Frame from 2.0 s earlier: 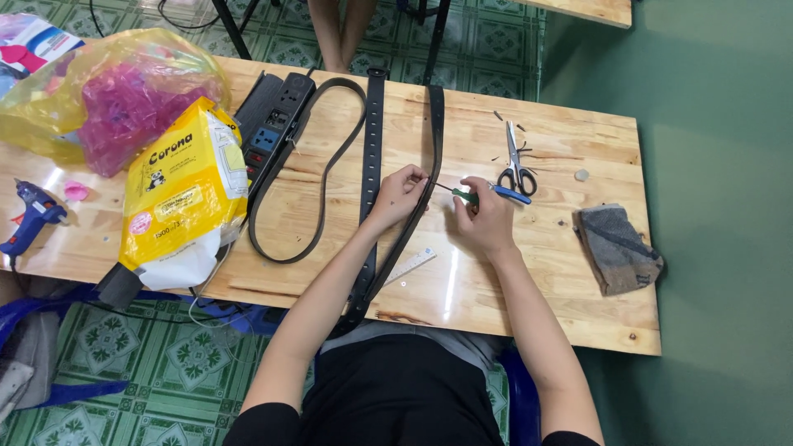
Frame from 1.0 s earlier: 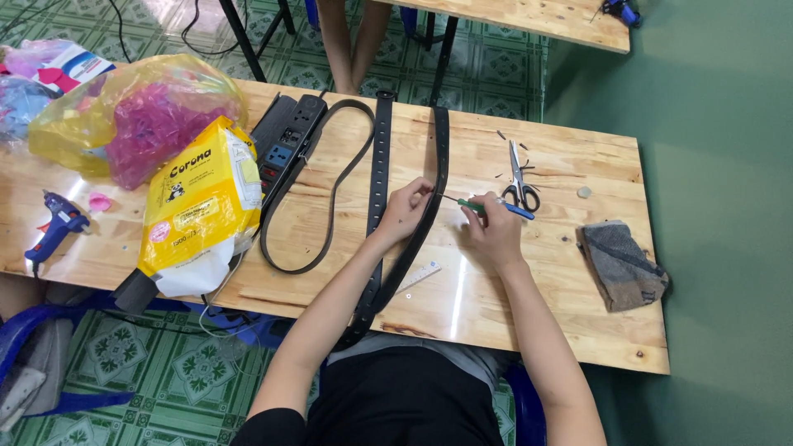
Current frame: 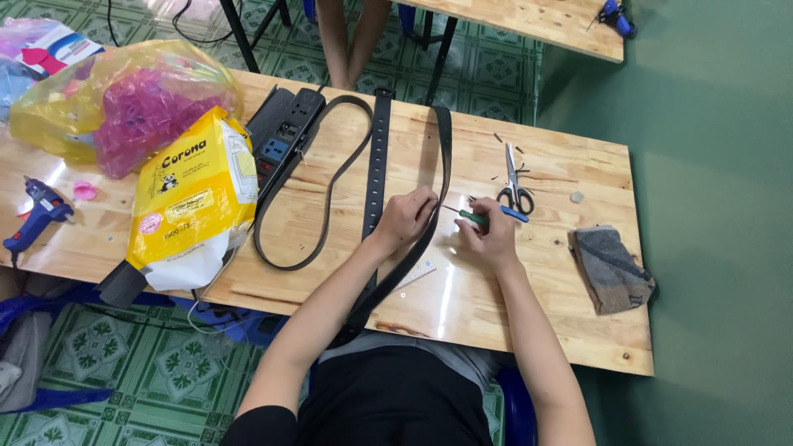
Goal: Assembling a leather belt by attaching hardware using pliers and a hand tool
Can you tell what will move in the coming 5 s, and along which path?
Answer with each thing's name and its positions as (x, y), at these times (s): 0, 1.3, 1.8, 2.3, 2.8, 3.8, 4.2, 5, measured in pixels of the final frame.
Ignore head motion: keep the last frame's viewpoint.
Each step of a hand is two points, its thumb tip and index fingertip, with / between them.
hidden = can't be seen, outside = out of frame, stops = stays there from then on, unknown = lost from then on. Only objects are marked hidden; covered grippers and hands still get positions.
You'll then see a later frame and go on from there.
green-handled screwdriver: (467, 214) (471, 218) (471, 216) (469, 217) (468, 219) (462, 225) (458, 212) (452, 223)
left hand: (437, 201)/(436, 205) (439, 208)/(440, 208) (439, 206)/(441, 208) (440, 206)/(437, 208) (439, 207)/(440, 208) (444, 218)/(444, 218) (443, 208)/(438, 211) (440, 218)/(440, 215)
right hand: (457, 218)/(471, 205) (462, 215)/(468, 210) (468, 211)/(467, 218) (461, 214)/(466, 218) (458, 218)/(461, 213) (451, 223)/(458, 224) (455, 214)/(459, 209) (448, 228)/(447, 215)

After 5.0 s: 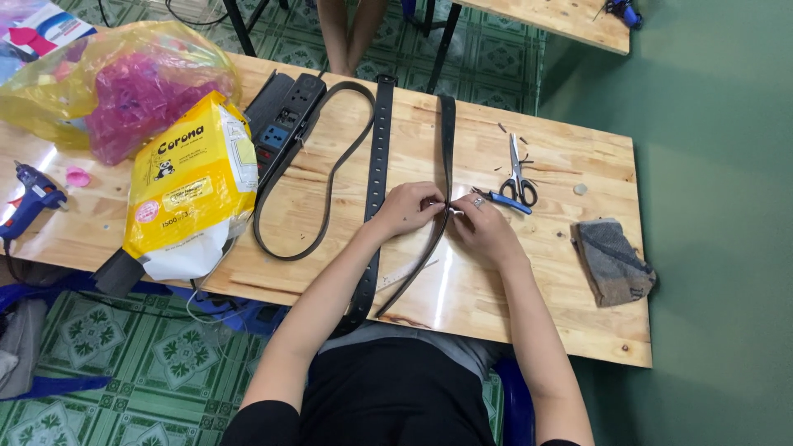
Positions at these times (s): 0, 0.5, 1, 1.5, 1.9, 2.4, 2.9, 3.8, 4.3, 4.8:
black leather belt: (446, 207) (449, 205) (448, 207) (447, 206) (447, 206) (447, 205) (445, 204) (423, 185) (423, 185) (417, 181)
green-handled screwdriver: (456, 212) (459, 210) (462, 210) (458, 211) (455, 207) (458, 213) (459, 210) (510, 212) (540, 213) (540, 213)
blue-handled cutting pliers: (503, 201) (503, 201) (503, 201) (503, 201) (503, 201) (503, 201) (503, 201) (503, 201) (495, 202) (484, 208)
left hand: (443, 206)/(443, 203) (441, 203)/(445, 201) (441, 206)/(442, 204) (440, 205)/(444, 203) (440, 205)/(441, 203) (441, 204)/(443, 205) (446, 200)/(441, 199) (420, 170)/(426, 174) (424, 172)/(431, 176) (420, 175)/(419, 157)
right hand: (452, 216)/(451, 204) (448, 216)/(456, 206) (455, 211)/(454, 209) (454, 209)/(456, 210) (452, 207)/(452, 205) (453, 210)/(456, 213) (450, 209)/(452, 207) (532, 191)/(524, 187) (478, 206)/(487, 204) (475, 221)/(477, 208)

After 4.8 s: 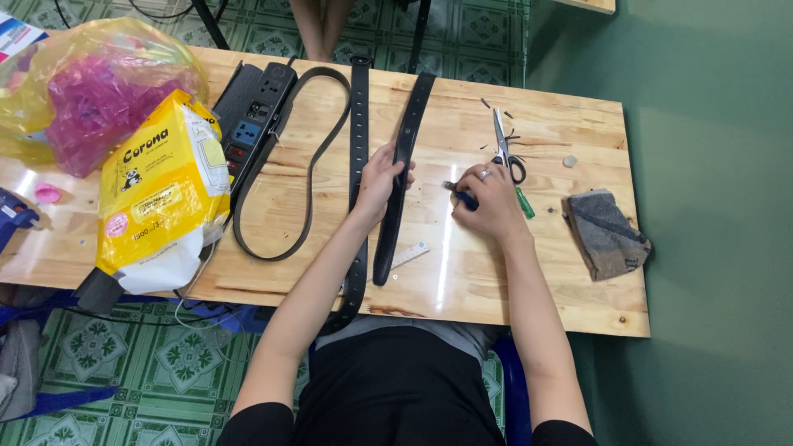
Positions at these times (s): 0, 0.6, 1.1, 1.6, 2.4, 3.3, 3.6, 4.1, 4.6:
black leather belt: (400, 168) (417, 170) (430, 168) (437, 172) (431, 172) (430, 172) (432, 170) stops
left hand: (402, 162)/(400, 143) (418, 161)/(426, 164) (431, 171)/(436, 166) (435, 177)/(424, 179) (431, 176)/(426, 180) (430, 176)/(425, 181) (431, 175)/(425, 180) (429, 174)/(424, 177) (428, 171)/(421, 174)
right hand: (462, 205)/(463, 191) (455, 191)/(448, 178) (449, 183)/(456, 164) (449, 186)/(455, 168) (447, 188)/(451, 172) (446, 188)/(445, 172) (445, 186)/(444, 170) (448, 185)/(451, 167) (440, 183)/(444, 168)

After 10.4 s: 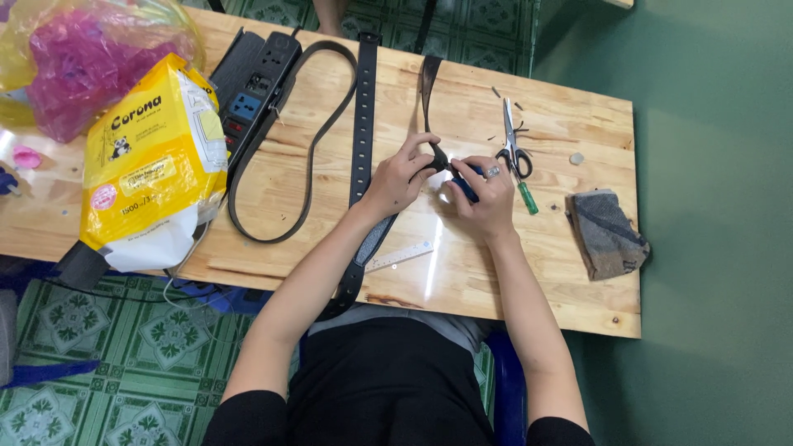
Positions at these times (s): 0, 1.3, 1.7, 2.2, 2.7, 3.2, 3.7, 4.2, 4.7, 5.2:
black leather belt: (439, 160) (409, 157) (413, 159) (406, 161) (414, 164) (412, 160) (439, 154) (436, 157) (448, 169) (435, 155)
blue-handled cutting pliers: (463, 182) (474, 176) (470, 177) (474, 176) (481, 173) (477, 176) (480, 175) (489, 169) (474, 174) (474, 185)
left hand: (437, 166)/(431, 168) (414, 143)/(410, 142) (414, 156)/(415, 156) (401, 154)/(404, 154) (419, 147)/(419, 150) (425, 154)/(415, 136) (443, 169)/(439, 151) (439, 167)/(439, 153) (449, 182)/(444, 173) (437, 162)/(431, 161)
right hand: (447, 179)/(452, 162) (459, 171)/(467, 158) (459, 172)/(465, 159) (459, 171)/(467, 158) (460, 170)/(472, 156) (457, 173)/(465, 159) (459, 170)/(469, 155) (472, 164)/(486, 144) (463, 178)/(456, 165) (457, 180)/(463, 161)

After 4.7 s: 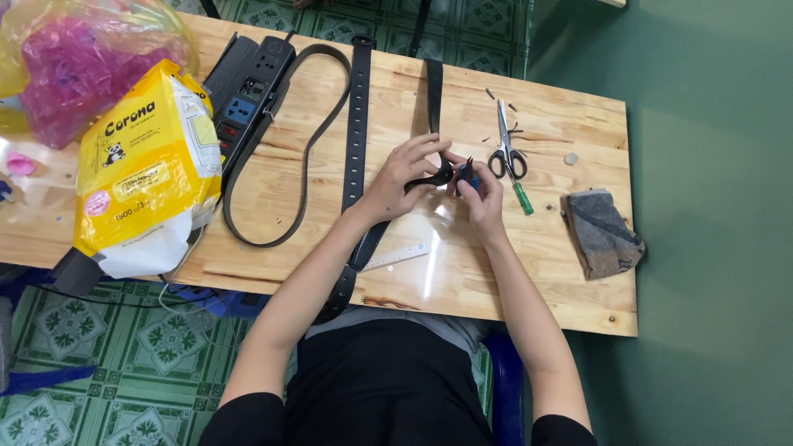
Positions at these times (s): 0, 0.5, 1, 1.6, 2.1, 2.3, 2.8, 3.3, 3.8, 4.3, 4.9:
black leather belt: (442, 172) (429, 159) (433, 155) (433, 155) (407, 162) (404, 166) (400, 166) (392, 165) (408, 164) (420, 166) (419, 169)
green-handled screwdriver: (520, 195) (520, 195) (520, 195) (520, 195) (520, 195) (520, 195) (513, 186) (505, 177) (450, 175) (452, 179) (457, 182)
blue-handled cutting pliers: (467, 177) (469, 189) (470, 180) (457, 183) (453, 185) (454, 183) (450, 190) stops
left hand: (443, 185)/(438, 176) (432, 166)/(425, 164) (438, 164)/(440, 161) (437, 162)/(440, 157) (415, 156)/(415, 145) (411, 158)/(411, 153) (404, 148)/(404, 155) (395, 144)/(400, 148) (406, 145)/(422, 161) (423, 155)/(431, 162) (419, 162)/(423, 167)
right hand: (457, 180)/(451, 167) (452, 183)/(458, 164) (461, 178)/(464, 157) (445, 186)/(452, 167) (431, 187)/(444, 171) (446, 172)/(458, 168) (508, 183)/(516, 173) (499, 171)/(499, 160) (446, 177)/(442, 182) stops

